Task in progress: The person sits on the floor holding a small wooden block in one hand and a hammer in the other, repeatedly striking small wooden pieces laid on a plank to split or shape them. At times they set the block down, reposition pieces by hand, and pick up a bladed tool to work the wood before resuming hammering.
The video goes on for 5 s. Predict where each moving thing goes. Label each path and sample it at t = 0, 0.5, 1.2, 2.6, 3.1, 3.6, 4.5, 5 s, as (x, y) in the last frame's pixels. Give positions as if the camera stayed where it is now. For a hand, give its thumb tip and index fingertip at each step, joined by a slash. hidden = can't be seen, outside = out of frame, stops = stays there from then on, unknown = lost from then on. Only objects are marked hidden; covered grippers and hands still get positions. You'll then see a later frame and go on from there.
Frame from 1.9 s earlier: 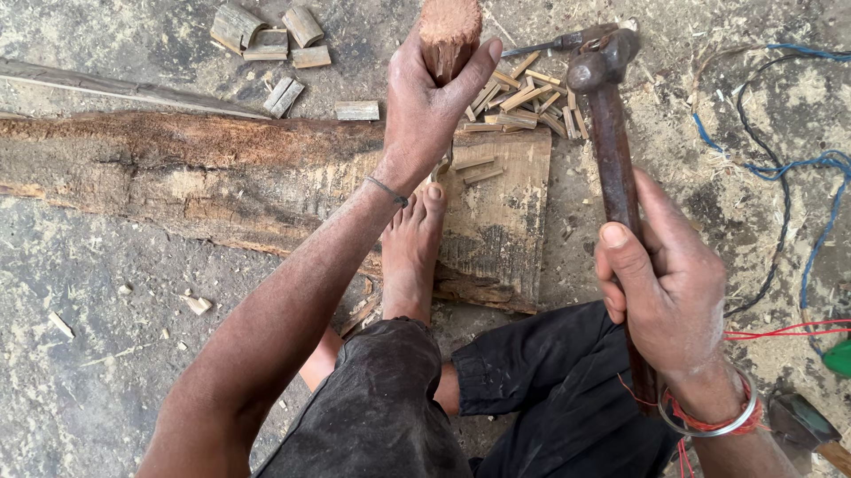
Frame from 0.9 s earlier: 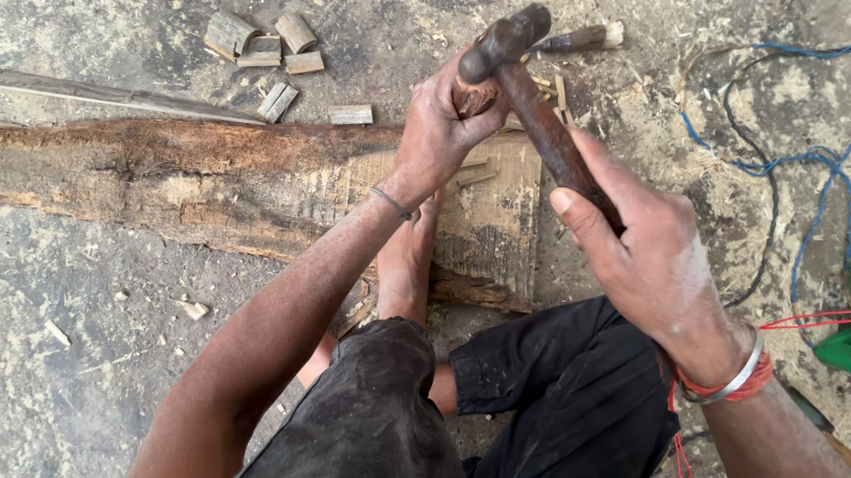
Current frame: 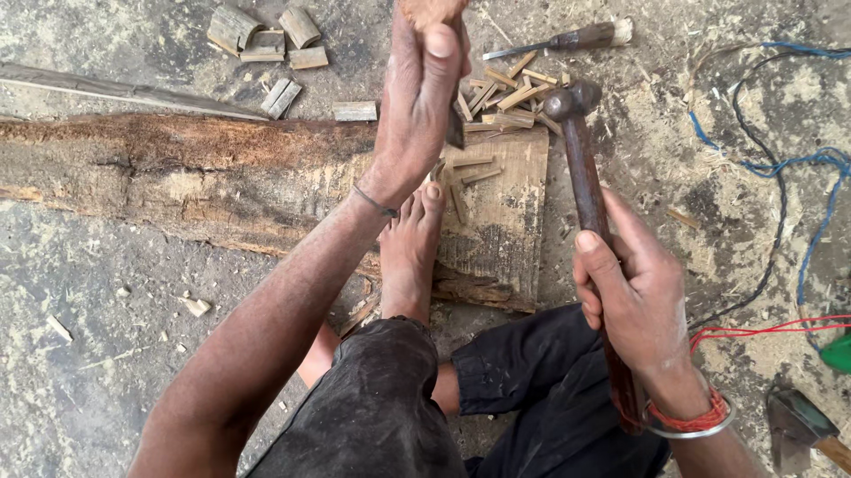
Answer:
ball-peen hammer with dark wooden handle: (593, 226) (591, 230) (586, 235) (653, 153) (589, 152) (590, 169) (555, 325) (555, 325)
wide chisel with mushroomed wooden handle: (439, 40) (467, 62) (469, 68) (489, 75) (478, 78) (473, 103) (408, 40) (395, 46)
left hand: (449, 42)/(444, 17) (516, 59)/(466, 14) (518, 84)/(486, 46) (524, 82)/(487, 30) (511, 82)/(490, 59) (510, 114)/(488, 71) (467, 30)/(447, 49) (454, 31)/(433, 55)
right hand: (583, 237)/(596, 178) (581, 246)/(593, 190) (578, 249)/(590, 196) (622, 163)/(639, 89) (558, 180)/(573, 109) (569, 187)/(593, 120) (452, 184)/(447, 154) (503, 138)/(512, 102)

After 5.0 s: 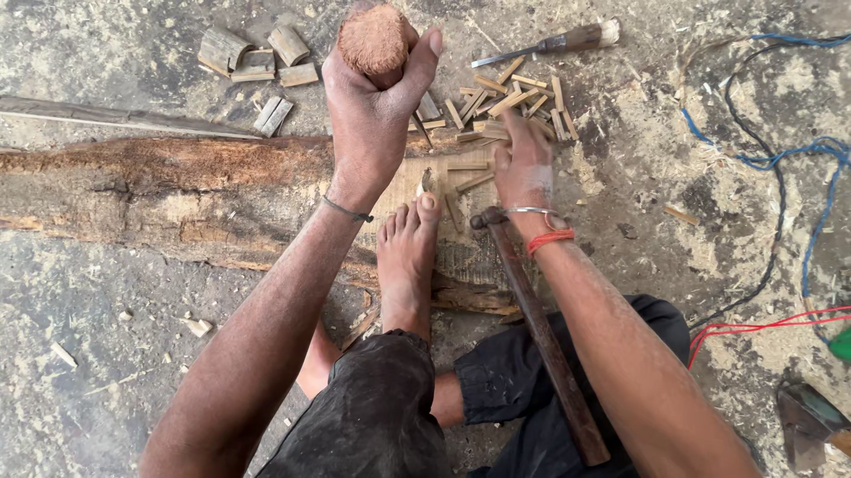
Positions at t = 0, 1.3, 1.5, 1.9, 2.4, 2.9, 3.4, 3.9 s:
wide chisel with mushroomed wooden handle: (380, 61) (364, 51) (367, 50) (365, 53) (366, 56) (369, 61) (382, 59) (411, 71)
left hand: (438, 43)/(419, 68) (425, 27)/(414, 55) (424, 26)/(413, 54) (423, 31)/(413, 56) (427, 35)/(415, 58) (428, 36)/(415, 64) (441, 42)/(428, 64) (462, 78)/(428, 62)
right hand: (496, 143)/(503, 107) (452, 173)/(459, 163) (453, 180)/(443, 173) (442, 182)/(441, 183) (425, 190)/(442, 134) (428, 186)/(427, 175) (435, 189)/(434, 175) (482, 200)/(475, 187)

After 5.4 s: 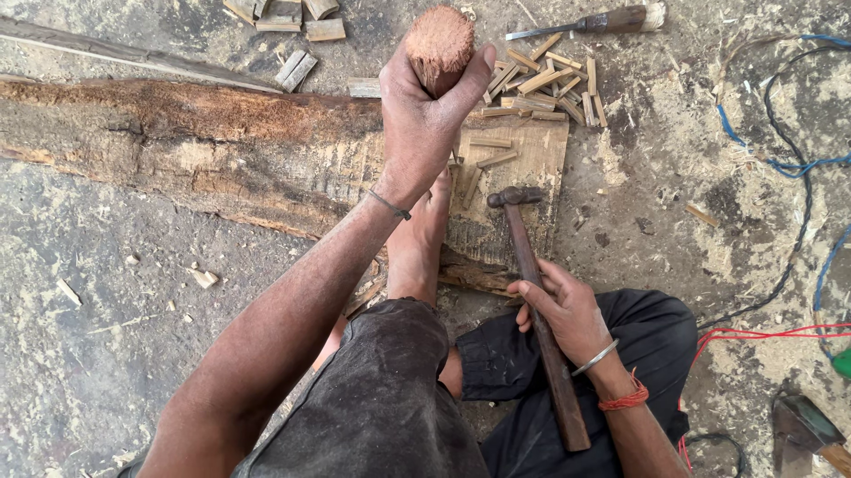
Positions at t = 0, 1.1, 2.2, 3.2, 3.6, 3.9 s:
ball-peen hammer with dark wooden handle: (539, 305) (559, 173) (562, 279) (548, 313) stops
wide chisel with mushroomed wooden handle: (439, 61) (458, 109) (466, 105) (455, 83) (464, 47) (459, 54)
left hand: (487, 64)/(468, 61) (498, 108)/(484, 83) (500, 107)/(474, 79) (504, 98)/(479, 75) (505, 73)/(476, 18) (512, 92)/(472, 7)
right hand: (523, 284)/(522, 256) (574, 229)/(599, 148) (544, 289)/(564, 238) (518, 307)/(539, 263) stops

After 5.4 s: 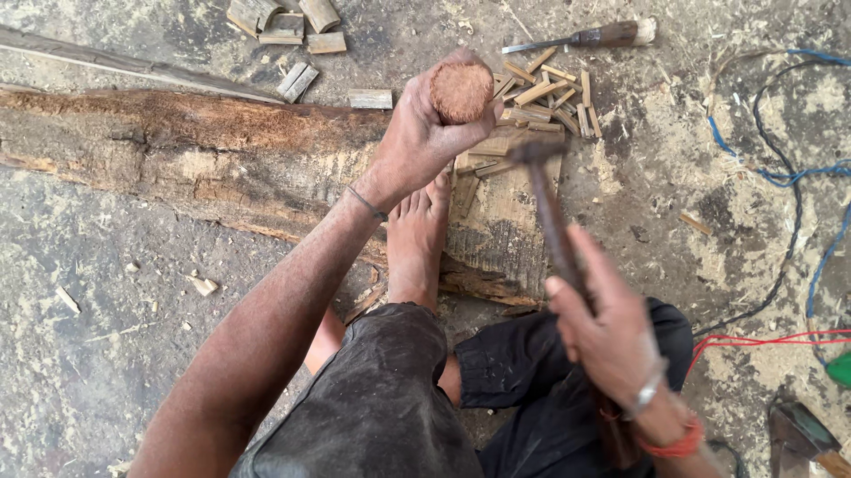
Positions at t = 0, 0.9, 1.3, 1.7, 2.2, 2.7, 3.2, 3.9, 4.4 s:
ball-peen hammer with dark wooden handle: (569, 272) (559, 218) (597, 213) (591, 237) (590, 237) (589, 237) (599, 226) (616, 202) (563, 267)
wide chisel with mushroomed wooden handle: (459, 101) (455, 126) (445, 115) (443, 113) (447, 113) (445, 106) (471, 113) (456, 114) (430, 107)
left hand: (498, 118)/(483, 103) (485, 151)/(472, 95) (488, 122)/(475, 108) (492, 116)/(476, 100) (498, 115)/(477, 99) (495, 107)/(471, 102) (513, 124)/(490, 93) (490, 122)/(473, 107) (476, 110)/(464, 98)
right hand: (550, 288)/(574, 225) (562, 262)/(577, 182) (590, 258)/(615, 186) (580, 278)/(600, 208) (580, 278)/(601, 209) (582, 279)/(604, 211) (590, 271)/(619, 196) (575, 245)/(606, 160) (550, 280)/(571, 222)

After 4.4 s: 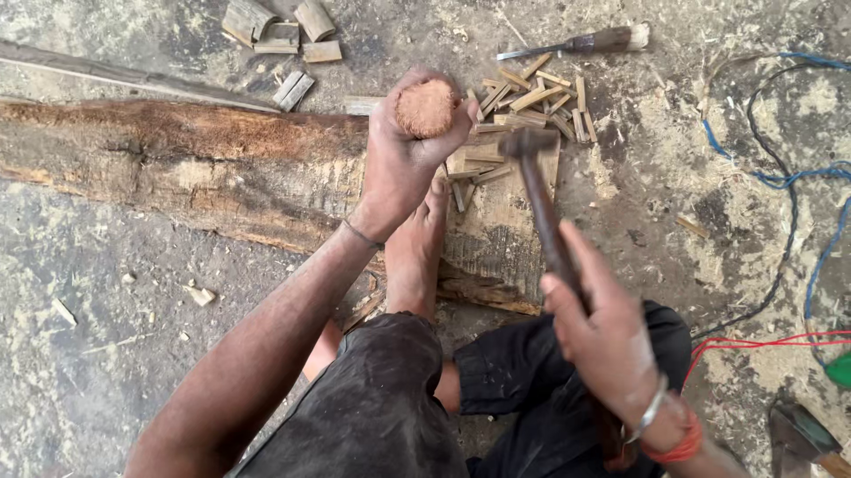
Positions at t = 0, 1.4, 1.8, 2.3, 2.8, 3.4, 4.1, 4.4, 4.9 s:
ball-peen hammer with dark wooden handle: (561, 272) (542, 349) (542, 349) (539, 339) (616, 229) (552, 241) (551, 327) (544, 340) (544, 339)
wide chisel with mushroomed wooden handle: (425, 114) (432, 117) (435, 112) (463, 126) (463, 122) (453, 151) (429, 119) (424, 116) (419, 116)
left hand: (472, 117)/(459, 106) (484, 121)/(462, 107) (482, 116)/(464, 104) (506, 141)/(492, 116) (499, 139)/(481, 100) (492, 164)/(478, 123) (480, 120)/(460, 111) (473, 121)/(451, 112) (473, 118)/(450, 110)
right hand: (548, 285)/(568, 226) (444, 182)/(443, 170) (490, 213)/(491, 197) (509, 325)/(525, 274) (594, 271)/(641, 188) (544, 259)/(549, 184) (527, 320)/(540, 275) (519, 326)/(528, 283) (516, 325)/(529, 284)

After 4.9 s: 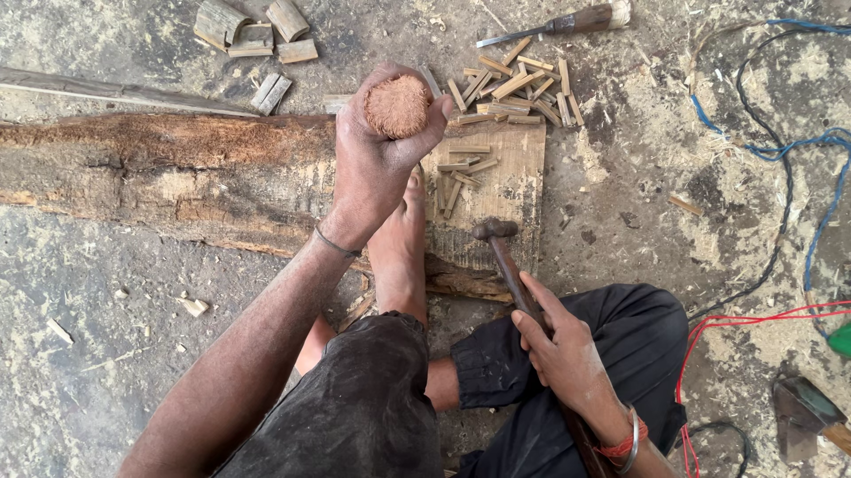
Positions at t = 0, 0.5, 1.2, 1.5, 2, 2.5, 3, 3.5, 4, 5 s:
ball-peen hammer with dark wooden handle: (540, 329) (542, 315) (548, 213) (517, 217) (527, 210) (538, 282) (527, 338) stops
wide chisel with mushroomed wooden handle: (398, 112) (393, 116) (403, 116) (404, 127) (407, 128) (395, 113) (347, 84) (337, 86) (339, 86) (344, 90)
small split bamboo stick: hidden hidden hidden hidden hidden hidden hidden (451, 168) (454, 160) (469, 150)
left hand: (452, 110)/(429, 103) (447, 108)/(419, 99) (453, 120)/(433, 94) (450, 122)/(403, 77) (456, 123)/(425, 95) (440, 109)/(420, 99) (396, 62)/(381, 72) (386, 59)/(369, 66) (391, 58)/(373, 71) (396, 62)/(380, 70)
right hand: (513, 316)/(525, 274) (520, 310)/(531, 258) (544, 256)/(567, 175) (516, 234)/(519, 156) (526, 240)/(533, 155) (522, 291)/(534, 241) (459, 200)/(451, 176) (442, 175)/(436, 163) (466, 155)/(463, 137) (452, 208)/(446, 193)

